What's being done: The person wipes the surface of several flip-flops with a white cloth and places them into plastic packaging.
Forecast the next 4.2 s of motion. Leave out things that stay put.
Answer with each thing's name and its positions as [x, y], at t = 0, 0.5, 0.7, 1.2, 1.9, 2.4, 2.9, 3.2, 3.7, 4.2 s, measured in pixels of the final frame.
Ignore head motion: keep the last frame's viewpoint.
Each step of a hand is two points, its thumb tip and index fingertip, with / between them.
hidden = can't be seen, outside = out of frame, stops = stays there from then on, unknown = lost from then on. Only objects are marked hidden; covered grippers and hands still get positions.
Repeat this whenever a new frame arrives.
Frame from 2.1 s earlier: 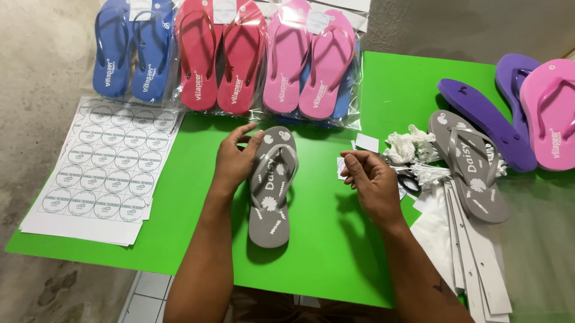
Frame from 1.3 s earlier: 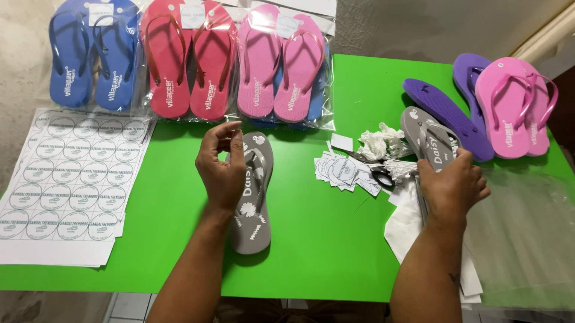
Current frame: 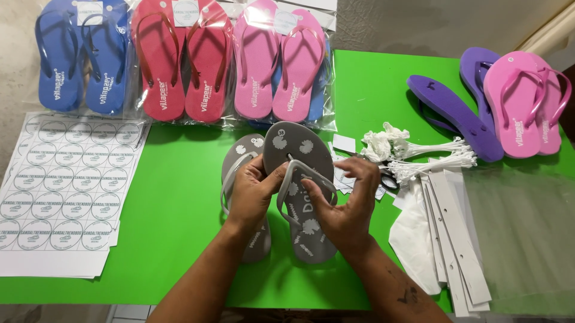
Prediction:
gray Daisy flip-flop: [304, 191] [311, 190] [308, 199] [296, 194] [264, 176] [304, 216] [305, 198] [292, 194] [291, 195] [301, 204]
crumpled white cloth: [385, 144] [385, 144] [383, 142] [401, 168] [312, 188] [346, 156] [362, 166] [353, 179] [361, 164] [359, 163]
left hand: [295, 162]/[294, 157] [308, 169]/[305, 170] [307, 167]/[302, 171] [291, 158]/[283, 166] [251, 138]/[246, 145] [314, 181]/[310, 181] [315, 189]/[316, 176] [307, 184]/[307, 176] [287, 168]/[301, 170] [309, 171]/[323, 166]
right hand: [307, 182]/[340, 164] [351, 170]/[346, 159] [373, 155]/[393, 152] [433, 141]/[430, 142] [317, 200]/[319, 185] [339, 161]/[325, 175] [371, 153]/[367, 128] [365, 143]/[347, 167] [346, 162]/[363, 148] [336, 155]/[336, 156]

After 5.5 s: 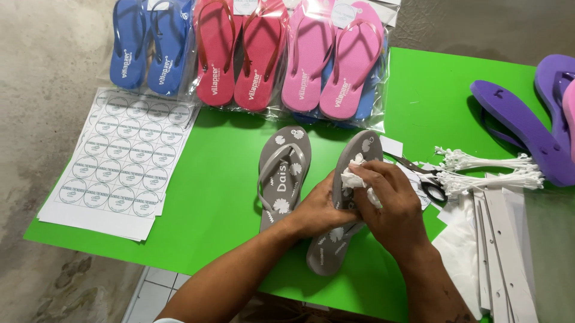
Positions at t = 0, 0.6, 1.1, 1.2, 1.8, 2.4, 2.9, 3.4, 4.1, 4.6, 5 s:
gray Daisy flip-flop: [345, 202] [348, 200] [351, 202] [350, 202] [356, 209] [355, 206] [338, 179] [342, 184] [349, 195] [348, 196] [341, 192]
crumpled white cloth: [358, 178] [355, 185] [365, 181] [356, 187] [415, 155] [406, 158] [393, 169] [396, 168] [409, 160] [402, 161] [375, 178]
left hand: [365, 218]/[363, 179] [367, 212]/[366, 180] [368, 217]/[367, 185] [368, 216]/[367, 184] [369, 225]/[371, 191] [372, 224]/[372, 189] [367, 202]/[341, 159] [343, 196]/[342, 177] [351, 207]/[360, 182] [353, 219]/[371, 191] [346, 212]/[357, 188]
right hand: [355, 180]/[353, 168] [353, 187]/[350, 178] [366, 180]/[366, 177] [352, 189]/[350, 182] [412, 157]/[417, 154] [401, 156]/[404, 159] [389, 169]/[387, 158] [385, 176]/[391, 161] [399, 157]/[406, 147] [393, 155]/[399, 148] [380, 167]/[376, 162]

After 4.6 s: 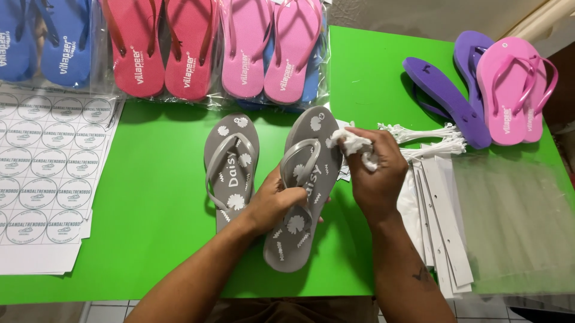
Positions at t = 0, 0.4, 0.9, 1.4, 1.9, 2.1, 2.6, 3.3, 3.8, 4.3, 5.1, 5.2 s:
gray Daisy flip-flop: [304, 187] [296, 182] [289, 176] [304, 190] [298, 183] [305, 188] [296, 178] [271, 152] [288, 157] [300, 153] [280, 137] [270, 134]
crumpled white cloth: [352, 144] [328, 165] [304, 172] [334, 151] [321, 163] [355, 136] [382, 147] [365, 154] [318, 163] [303, 153] [293, 178] [288, 189]
left hand: [310, 209]/[326, 178] [303, 203]/[312, 176] [297, 191]/[300, 185] [307, 202]/[310, 185] [312, 209]/[320, 180] [316, 213]/[325, 189] [294, 156]/[305, 148] [248, 137]/[287, 135] [271, 149]/[297, 146] [292, 150]/[317, 144] [266, 140]/[290, 129] [257, 137]/[281, 124]
right hand: [343, 139]/[349, 131] [332, 152]/[327, 148] [303, 183]/[302, 163] [333, 149]/[333, 138] [316, 162]/[317, 154] [357, 136]/[359, 129] [370, 129]/[378, 137] [377, 125]/[360, 144] [311, 173]/[316, 154] [313, 157]/[316, 150] [294, 183]/[292, 168] [287, 193]/[284, 177]

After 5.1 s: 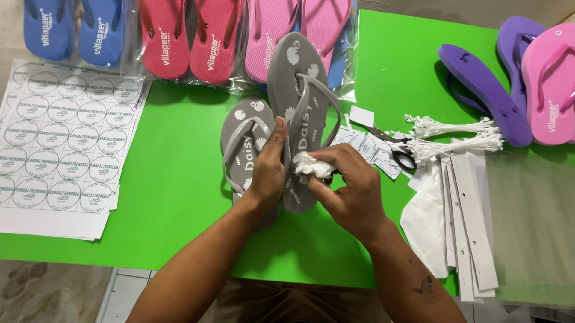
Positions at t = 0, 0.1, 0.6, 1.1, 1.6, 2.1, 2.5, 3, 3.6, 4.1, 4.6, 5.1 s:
gray Daisy flip-flop: [300, 123] [291, 119] [275, 112] [269, 109] [282, 115] [271, 119] [301, 133] [335, 172] [341, 166] [344, 173] [334, 191] [320, 174]
crumpled white cloth: [312, 166] [305, 177] [314, 190] [310, 190] [333, 168] [314, 188] [330, 160] [379, 135] [411, 130] stops
left hand: [286, 125]/[311, 115] [277, 122]/[303, 109] [256, 121]/[300, 133] [248, 115]/[294, 125] [250, 122]/[297, 114] [288, 125]/[286, 123] [301, 152]/[305, 155] [334, 187]/[343, 176] [353, 188]/[348, 185] [325, 161]/[349, 166] [335, 160]/[336, 143] [321, 139]/[318, 136]
right hand: [312, 171]/[311, 155] [304, 181]/[302, 164] [299, 188]/[300, 181] [297, 191]/[297, 184] [320, 167]/[327, 135] [303, 188]/[303, 174] [320, 156]/[324, 145] [369, 130]/[380, 120] [444, 108]/[465, 100] [373, 131]/[365, 137] [350, 142]/[347, 143] [340, 172]/[344, 120]

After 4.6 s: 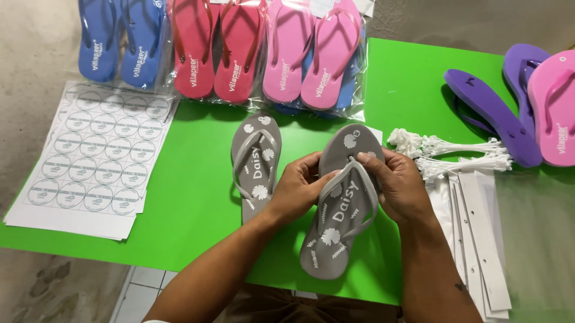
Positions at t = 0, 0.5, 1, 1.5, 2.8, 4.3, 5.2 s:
gray Daisy flip-flop: [256, 167] [256, 167] [265, 169] [252, 159] [284, 90] stops
gray Daisy flip-flop: [341, 201] [327, 183] [325, 163] [306, 176] [329, 102] stops
clear plastic bag with white header: hidden hidden hidden hidden hidden [323, 166] [295, 226]
left hand: [343, 171]/[344, 156] [330, 152]/[327, 149] [316, 148]/[274, 121] [287, 163]/[292, 135] [337, 180]/[345, 152] [311, 296]/[287, 297] [284, 241]/[271, 196]
right hand: [357, 156]/[354, 157] [347, 182]/[352, 136] [335, 175]/[335, 166] [376, 141]/[350, 153] [358, 156]/[364, 155] [324, 228]/[308, 218] [318, 266]/[329, 220]

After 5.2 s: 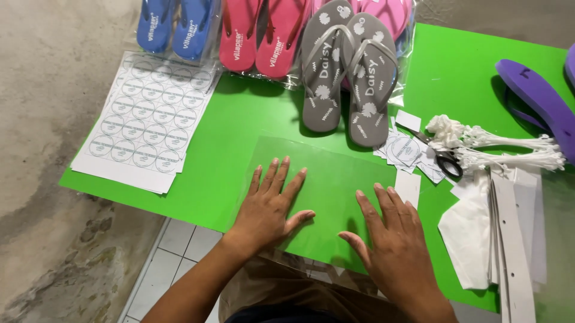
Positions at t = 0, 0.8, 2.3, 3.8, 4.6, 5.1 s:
gray Daisy flip-flop: [325, 67] [325, 67] [370, 81] [391, 77] [430, 85] [402, 96]
gray Daisy flip-flop: [370, 79] [370, 79] [418, 105] [442, 101] [401, 148] [387, 155]
clear plastic bag with white header: [323, 202] [301, 194] stops
left hand: [312, 214]/[304, 169] [330, 112]/[292, 95] [384, 148]/[370, 132] [390, 153]/[376, 142] [366, 111]/[352, 103] [356, 96]/[350, 108]
right hand: [344, 239]/[359, 196] [341, 225]/[353, 188] [394, 133]/[401, 131] [465, 120]/[434, 103] [480, 119]/[487, 125] [457, 126]/[483, 94]

